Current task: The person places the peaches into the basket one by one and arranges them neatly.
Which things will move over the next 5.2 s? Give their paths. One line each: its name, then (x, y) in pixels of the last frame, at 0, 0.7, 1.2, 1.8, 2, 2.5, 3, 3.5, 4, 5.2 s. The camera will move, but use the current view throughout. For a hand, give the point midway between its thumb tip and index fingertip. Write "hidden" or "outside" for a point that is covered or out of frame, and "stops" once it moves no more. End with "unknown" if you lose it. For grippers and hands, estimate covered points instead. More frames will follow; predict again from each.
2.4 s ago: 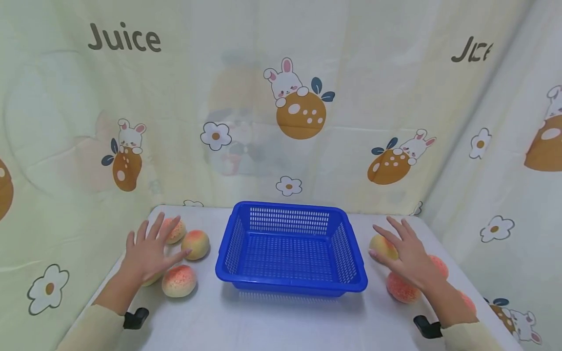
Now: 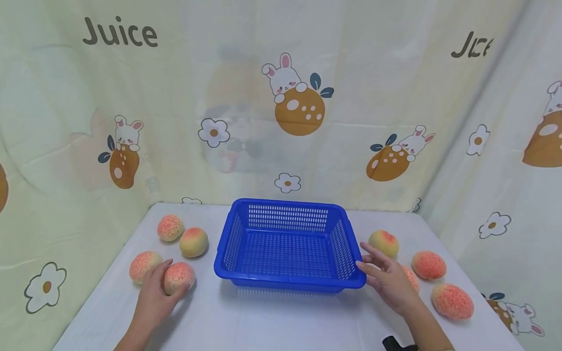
pink speckled peach: (179, 278) (179, 277) (179, 277) (179, 276) (179, 275) (179, 273) (180, 267) (187, 256) (197, 247) (235, 225)
left hand: (193, 269) (193, 268) (195, 267) (195, 266) (195, 265) (196, 261) (196, 255) (203, 245) (212, 236) (248, 215)

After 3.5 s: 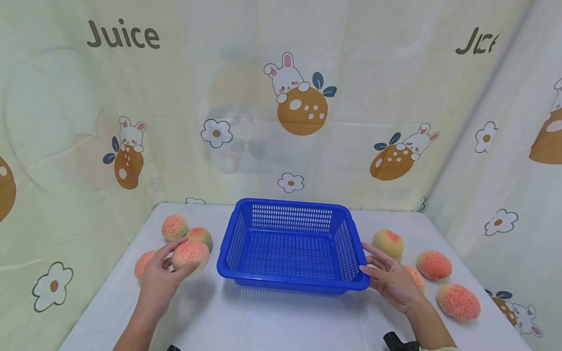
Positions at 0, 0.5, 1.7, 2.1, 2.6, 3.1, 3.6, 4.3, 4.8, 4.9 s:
pink speckled peach: (191, 256) (200, 247) (237, 225) (251, 217) (268, 210) (281, 207) (296, 210) (312, 217) (322, 225) (323, 226)
left hand: (206, 245) (215, 236) (250, 215) (264, 209) (280, 201) (294, 200) (308, 203) (324, 210) (334, 218) (335, 219)

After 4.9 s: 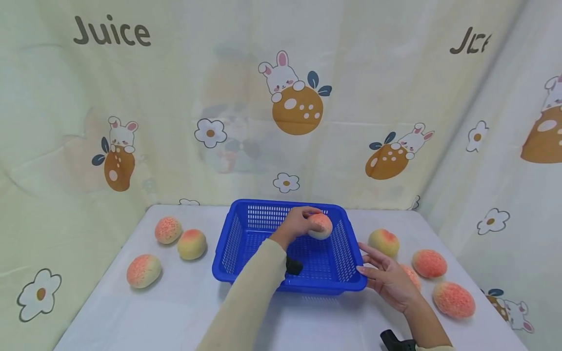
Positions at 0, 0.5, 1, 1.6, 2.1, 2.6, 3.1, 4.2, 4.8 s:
left hand: (331, 219) (333, 224) (334, 225) (332, 226) (331, 225) (331, 224) (326, 220) (322, 216) (301, 221)

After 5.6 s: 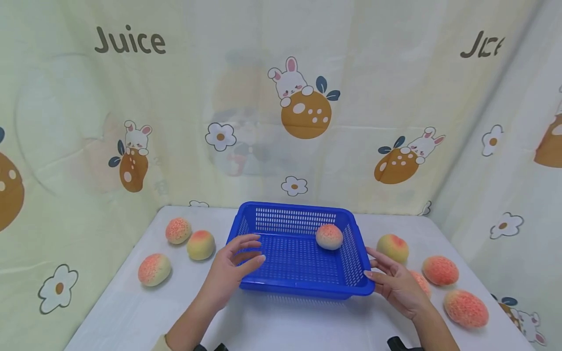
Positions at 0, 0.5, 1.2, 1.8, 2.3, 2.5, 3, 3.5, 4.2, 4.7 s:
left hand: (272, 244) (239, 247) (199, 258) (180, 259) (168, 258) (166, 258) (169, 261) (172, 260) stops

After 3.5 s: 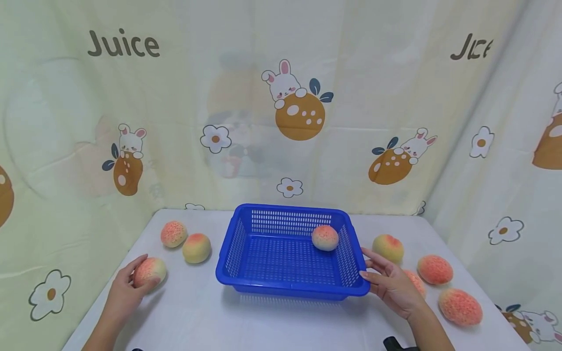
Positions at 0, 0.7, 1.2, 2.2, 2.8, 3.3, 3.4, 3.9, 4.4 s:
pink and pale green peach: (150, 273) (151, 274) (154, 273) (169, 264) (178, 258) (187, 254) (189, 252) (209, 242) (236, 232)
left hand: (168, 264) (168, 265) (170, 265) (185, 255) (194, 248) (202, 244) (203, 243) (224, 235) (251, 225)

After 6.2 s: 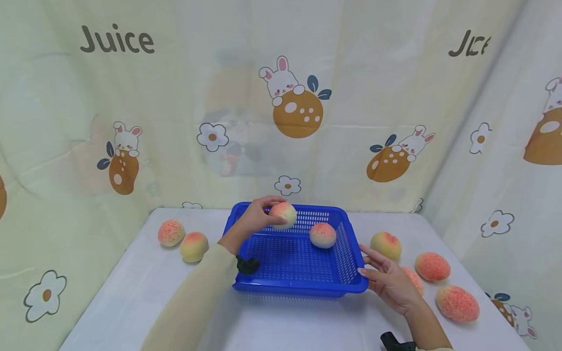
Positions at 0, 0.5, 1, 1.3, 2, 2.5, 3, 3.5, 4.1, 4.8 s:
pink and pale green peach: (283, 215) (285, 222) (285, 231) stops
left hand: (296, 209) (299, 216) (299, 225) (299, 228) (299, 230) (299, 228) stops

